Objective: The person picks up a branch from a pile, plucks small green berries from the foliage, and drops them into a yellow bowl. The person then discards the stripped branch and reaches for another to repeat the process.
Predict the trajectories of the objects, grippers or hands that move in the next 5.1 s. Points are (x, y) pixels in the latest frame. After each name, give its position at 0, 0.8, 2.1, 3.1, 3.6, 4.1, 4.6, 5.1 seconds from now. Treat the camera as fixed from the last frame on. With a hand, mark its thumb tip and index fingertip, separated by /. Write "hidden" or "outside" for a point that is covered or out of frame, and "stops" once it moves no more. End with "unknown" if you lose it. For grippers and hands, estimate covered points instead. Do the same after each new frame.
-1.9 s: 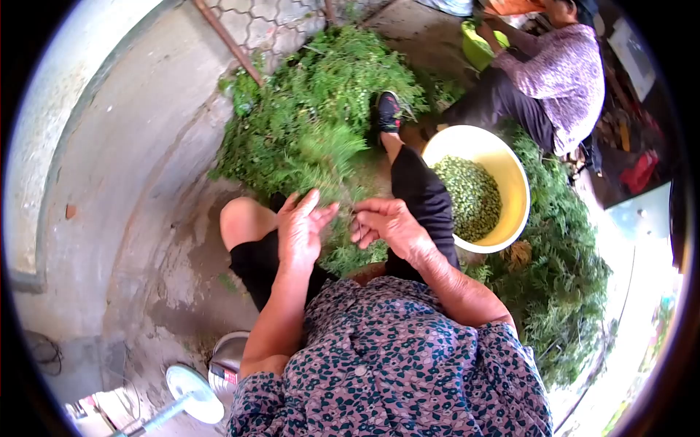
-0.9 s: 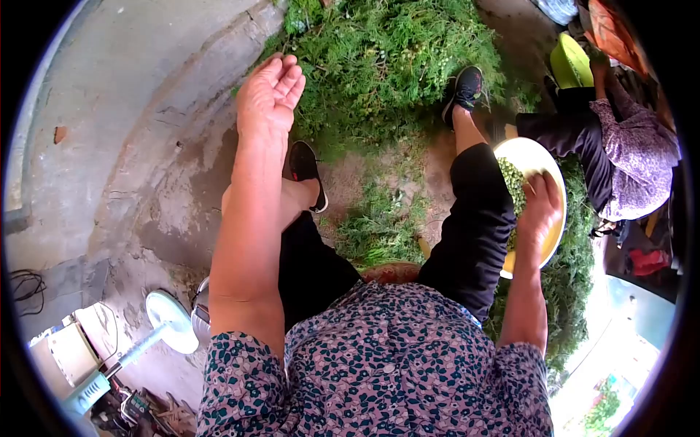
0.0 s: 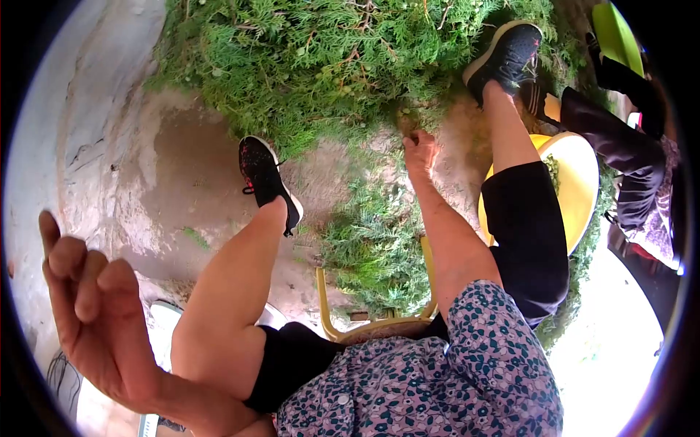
forked cypress branch with berries: hidden hidden hidden (319, 40) (312, 32) outside outside (260, 30)
left hand: (52, 274)/(56, 208) (67, 280)/(61, 206) (75, 292)/(75, 219) (33, 215)/(39, 179) (31, 219)/(36, 184) (25, 215)/(29, 181) (22, 231)/(18, 211) unknown
right hand: (407, 139)/(412, 135) (408, 116)/(411, 108) (566, 197)/(569, 179) (347, 44)/(353, 41) (368, 66)/(365, 66) (531, 64)/(504, 45) unknown

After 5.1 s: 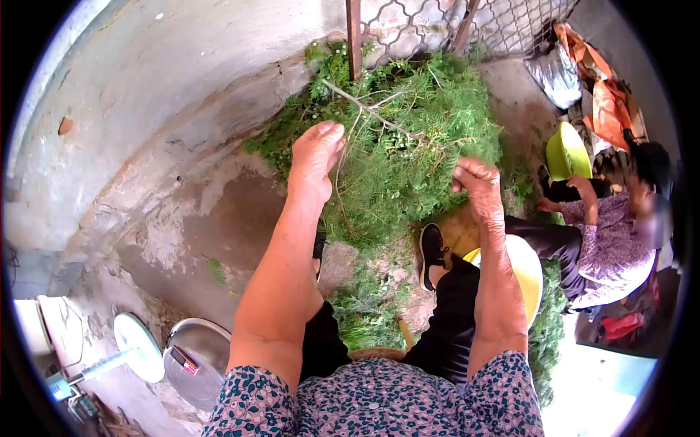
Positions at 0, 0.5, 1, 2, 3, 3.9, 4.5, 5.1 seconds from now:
forked cypress branch with berries: (396, 153) (419, 155) (434, 128) (447, 125) (436, 135) (480, 126) (443, 129) (406, 133)
left hand: (338, 125)/(336, 122) (378, 122)/(371, 113) (414, 144)/(417, 130) (380, 128)/(386, 120) (342, 104)/(343, 99) (394, 140)/(389, 128) (448, 148)/(440, 142) (408, 135)/(413, 133)
right hand: (456, 171)/(454, 164) (447, 177)/(443, 172) (451, 152)/(411, 169) (467, 170)/(457, 140) (476, 180)/(468, 152) (482, 177)/(476, 152) (423, 185)/(421, 178) (406, 187)/(413, 170)

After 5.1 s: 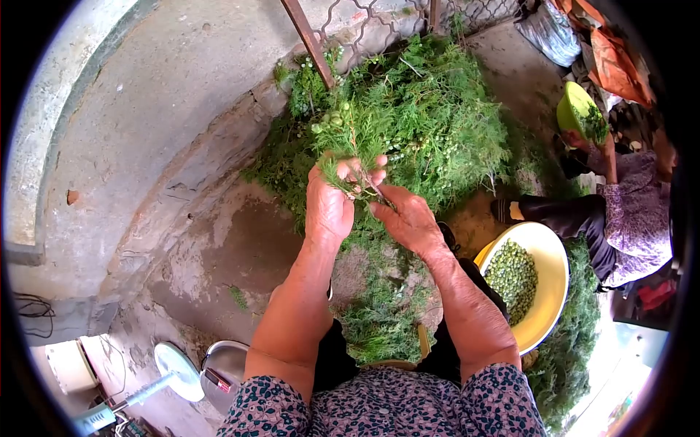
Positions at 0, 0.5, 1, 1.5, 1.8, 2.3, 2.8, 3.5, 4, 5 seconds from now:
forked cypress branch with berries: (357, 153) (365, 158) (365, 184) (379, 197) (380, 203) (393, 202) (403, 204) (411, 207) (403, 200) (398, 215)
left hand: (350, 160)/(358, 155) (355, 154)/(363, 148) (367, 166)/(365, 159) (395, 175)/(390, 170) (401, 187)/(396, 178) (388, 187)/(384, 179) (405, 206)/(403, 174) (410, 200)/(416, 188) (402, 195)/(398, 189) (402, 199)/(398, 199)
right hand: (371, 210)/(381, 187) (384, 196)/(380, 192) (386, 208)/(381, 201) (406, 171)/(401, 165) (419, 168)/(410, 171) (423, 160)/(413, 161) (422, 165)/(415, 166) (439, 164)/(425, 164) (418, 177)/(415, 163) (397, 186)/(399, 173)

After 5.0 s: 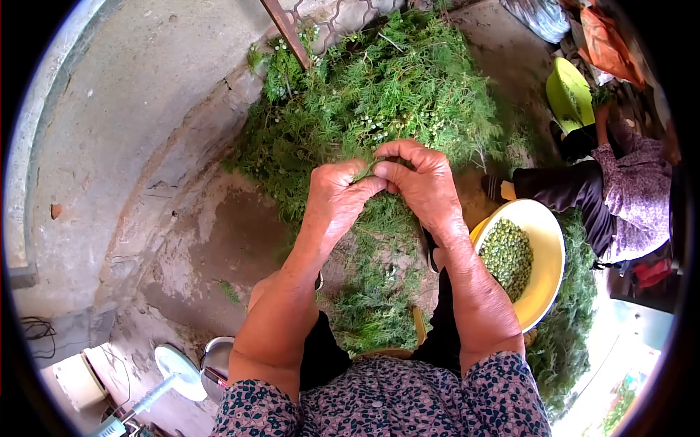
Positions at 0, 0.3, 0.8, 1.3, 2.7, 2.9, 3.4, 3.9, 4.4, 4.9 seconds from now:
forked cypress branch with berries: (381, 199) (381, 194) (388, 180) (386, 188) (379, 186) (381, 194) (375, 189) (379, 189) (366, 190) (375, 192)
left hand: (384, 181)/(380, 181) (379, 173)/(375, 171) (384, 169)/(379, 169) (381, 162)/(376, 166) (372, 156)/(371, 150) (382, 162)/(380, 160) (380, 165)/(380, 163) (379, 163)/(376, 164) (357, 147)/(355, 145) (379, 167)/(378, 167)
right hand: (378, 167)/(379, 152) (419, 138)/(408, 132) (403, 144)/(402, 142) (425, 132)/(415, 144) (405, 148)/(399, 151) (397, 148)/(394, 154) (419, 134)/(407, 148) (392, 155)/(390, 158) (410, 156)/(404, 152) (390, 167)/(385, 154)

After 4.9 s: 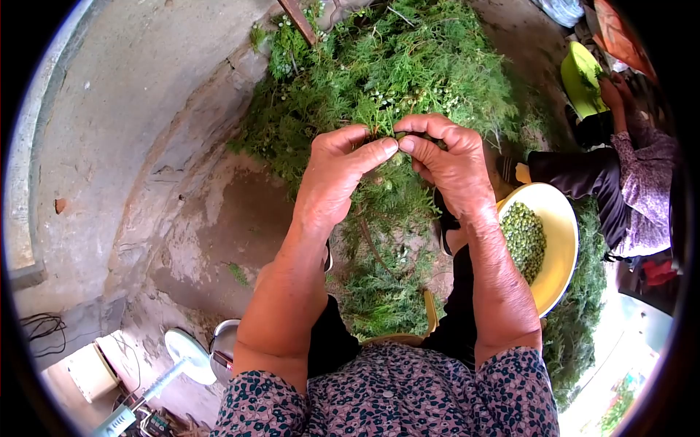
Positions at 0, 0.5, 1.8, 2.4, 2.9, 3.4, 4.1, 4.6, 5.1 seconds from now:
forked cypress branch with berries: (387, 170) (382, 166) (369, 164) (368, 169) (377, 193) (362, 195) (389, 215) (409, 181) (415, 122)
handful of small green berries: hidden hidden (449, 132) (440, 156) (432, 175) (551, 215) hidden hidden hidden
left hand: (391, 143)/(390, 143) (383, 131)/(384, 131) (354, 115)/(354, 134) (362, 113)/(355, 138) (350, 110)/(369, 128) (324, 112)/(349, 129) (367, 137)/(377, 134) (367, 117)/(383, 109) (328, 117)/(332, 117)
right hand: (403, 143)/(397, 129) (428, 120)/(419, 115) (461, 114)/(452, 108) (376, 190)/(374, 183) (427, 158)/(416, 143) (552, 193)/(547, 188) (552, 231)/(552, 220) (403, 217)/(406, 209) (420, 192)/(410, 190)

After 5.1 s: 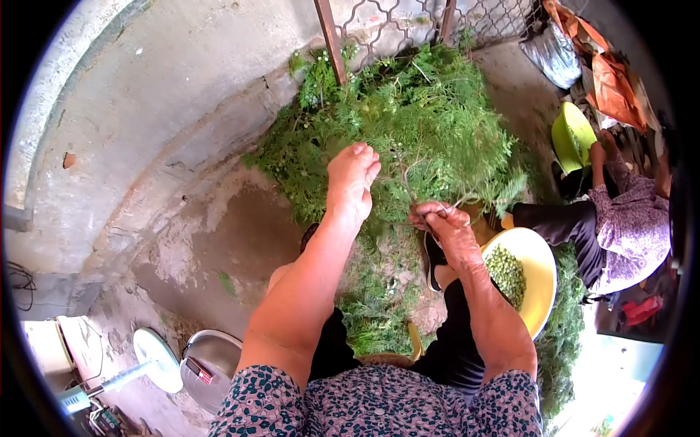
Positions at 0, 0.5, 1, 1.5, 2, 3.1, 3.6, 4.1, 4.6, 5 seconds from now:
forked cypress branch with berries: (432, 158) (420, 155) (381, 160) (389, 174) (401, 171) (409, 169) (413, 172) (418, 174) (418, 177) (412, 179)
left hand: (368, 143)/(368, 144) (372, 133)/(366, 140) (379, 143)/(369, 158) (393, 159)/(376, 171) (419, 178)/(416, 173) (418, 172)/(413, 172) (417, 174)/(412, 173) (421, 175)/(416, 175) (429, 184)/(423, 181) (416, 171)/(409, 172)
right hand: (428, 215)/(420, 213) (422, 226)/(412, 223) (499, 189)/(502, 172) (447, 195)/(445, 182) (444, 180)/(441, 171) (436, 183)/(437, 168) (460, 166)/(458, 163) (435, 188)/(441, 167) (441, 186)/(444, 172) (482, 163)/(476, 156)

